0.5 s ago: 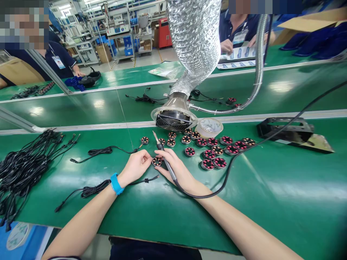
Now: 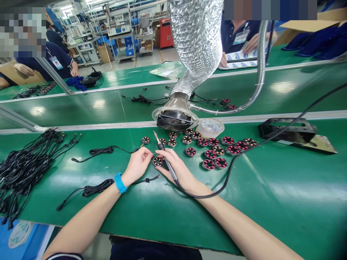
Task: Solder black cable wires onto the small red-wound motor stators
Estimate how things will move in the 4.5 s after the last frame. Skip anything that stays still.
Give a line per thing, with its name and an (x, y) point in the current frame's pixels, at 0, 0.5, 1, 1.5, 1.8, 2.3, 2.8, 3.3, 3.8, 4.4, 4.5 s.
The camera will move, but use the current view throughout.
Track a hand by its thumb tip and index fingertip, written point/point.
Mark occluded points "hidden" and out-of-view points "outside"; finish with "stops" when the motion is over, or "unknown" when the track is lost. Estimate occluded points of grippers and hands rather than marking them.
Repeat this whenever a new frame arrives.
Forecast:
thin solder wire: (127, 121) (128, 121) (124, 121) (123, 122) (115, 124) (122, 123) (123, 121) (133, 123) (121, 121) stops
left hand: (152, 154)/(151, 158) (155, 156)/(155, 160) (153, 155)/(152, 159) (156, 156)/(152, 161) (157, 160)/(148, 166) (154, 164)/(153, 168) (153, 157)/(150, 159) (155, 173)/(152, 174) (152, 162)/(150, 165) (156, 162)/(155, 165) (155, 161)/(155, 165)

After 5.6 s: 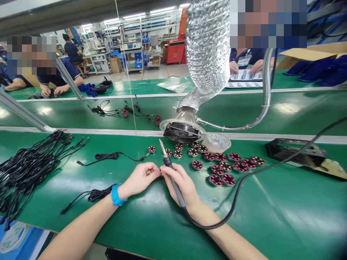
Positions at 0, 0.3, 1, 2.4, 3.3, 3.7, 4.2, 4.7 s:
grey soldering iron: (174, 182) (178, 182) (198, 181) (179, 178) (170, 178) (183, 178) (201, 187) (199, 187)
left hand: (164, 172)/(159, 177) (160, 166)/(156, 171) (160, 166)/(155, 170) (159, 167)/(156, 172) (158, 169)/(157, 174) stops
right hand: (167, 176)/(160, 167) (170, 173)/(163, 163) (179, 170)/(172, 172) (167, 168)/(161, 163) (163, 171)/(157, 162) (171, 167)/(168, 162) (179, 175)/(173, 178) (177, 175)/(171, 178)

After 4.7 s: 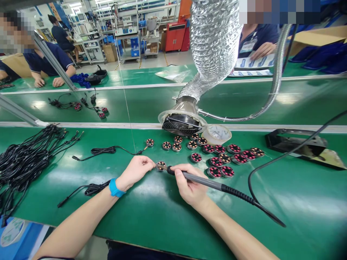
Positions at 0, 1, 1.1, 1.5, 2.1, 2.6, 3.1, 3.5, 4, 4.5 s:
grey soldering iron: (198, 180) (204, 179) (203, 178) (193, 175) (170, 172) (170, 175) (169, 174) (171, 171) (175, 173) (175, 171)
right hand: (176, 168)/(170, 172) (179, 166)/(174, 167) (179, 165)/(174, 166) (174, 162)/(169, 159) (163, 165)/(156, 156) (162, 167)/(156, 158) (162, 169)/(156, 159) (163, 166)/(158, 156) (165, 169)/(160, 157) (164, 168)/(162, 156)

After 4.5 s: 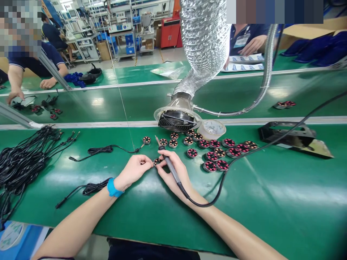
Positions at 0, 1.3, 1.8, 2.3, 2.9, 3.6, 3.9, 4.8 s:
grey soldering iron: (171, 168) (194, 184) (198, 182) (189, 175) (168, 167) (169, 167) (169, 167) (179, 169)
thin solder wire: (127, 123) (128, 122) (128, 122) (128, 122) (125, 120) (124, 119) (125, 119) (120, 120)
left hand: (153, 164)/(153, 167) (155, 164)/(154, 168) (155, 164)/(154, 168) (154, 165)/(154, 168) (154, 160)/(151, 166) (155, 162)/(152, 165) (155, 163)/(154, 166) (146, 146)/(148, 158)
right hand: (161, 165)/(158, 153) (175, 171)/(168, 175) (178, 169)/(172, 173) (174, 163)/(167, 163) (159, 166)/(155, 152) (160, 165)/(157, 152) (160, 165)/(156, 153) (170, 160)/(166, 153)

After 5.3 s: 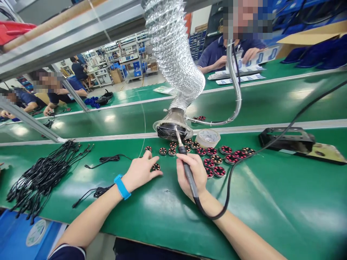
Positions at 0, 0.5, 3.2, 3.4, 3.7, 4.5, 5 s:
grey soldering iron: (188, 170) (185, 174) hidden hidden (182, 173) (175, 172) (169, 171)
red-wound motor stator: (156, 168) (150, 155) (105, 125) stops
red-wound motor stator: (148, 149) (148, 148) (103, 124) stops
red-wound motor stator: (163, 151) (163, 151) (163, 151) (163, 151) (163, 151) (163, 151) (163, 162)
bundled black cable: (102, 191) (122, 184) (88, 124) stops
bundled black cable: (110, 159) (109, 159) (88, 121) stops
thin solder wire: (145, 129) (135, 126) hidden (144, 117) (132, 125) (80, 130) (71, 127)
left hand: (161, 170)/(158, 161) (155, 160)/(153, 153) (167, 124)/(167, 122) (157, 128)/(154, 126) (149, 147)/(144, 146) (88, 156)/(85, 154) (83, 158)/(81, 159)

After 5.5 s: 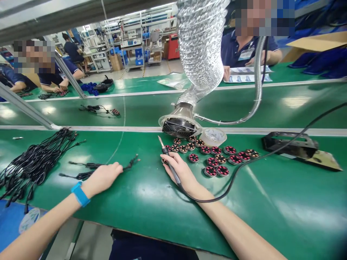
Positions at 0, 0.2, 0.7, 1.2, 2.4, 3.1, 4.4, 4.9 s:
red-wound motor stator: (165, 160) (160, 165) stops
bundled black cable: (93, 166) (105, 165) (107, 165) stops
bundled black cable: (86, 176) (99, 175) (102, 172) stops
thin solder wire: (124, 130) (131, 130) (130, 125) (137, 127) (136, 125) (127, 125) stops
left hand: (118, 172)/(116, 175) (139, 179)/(135, 177) (149, 146)/(151, 154) (159, 158)/(161, 159) (155, 163)/(152, 167) (157, 160)/(153, 165) (159, 158)/(153, 164) (149, 152)/(150, 158)
right hand: (168, 164)/(160, 157) (167, 168)/(157, 162) (160, 166)/(158, 157) (160, 169)/(157, 155) (161, 168)/(157, 156) stops

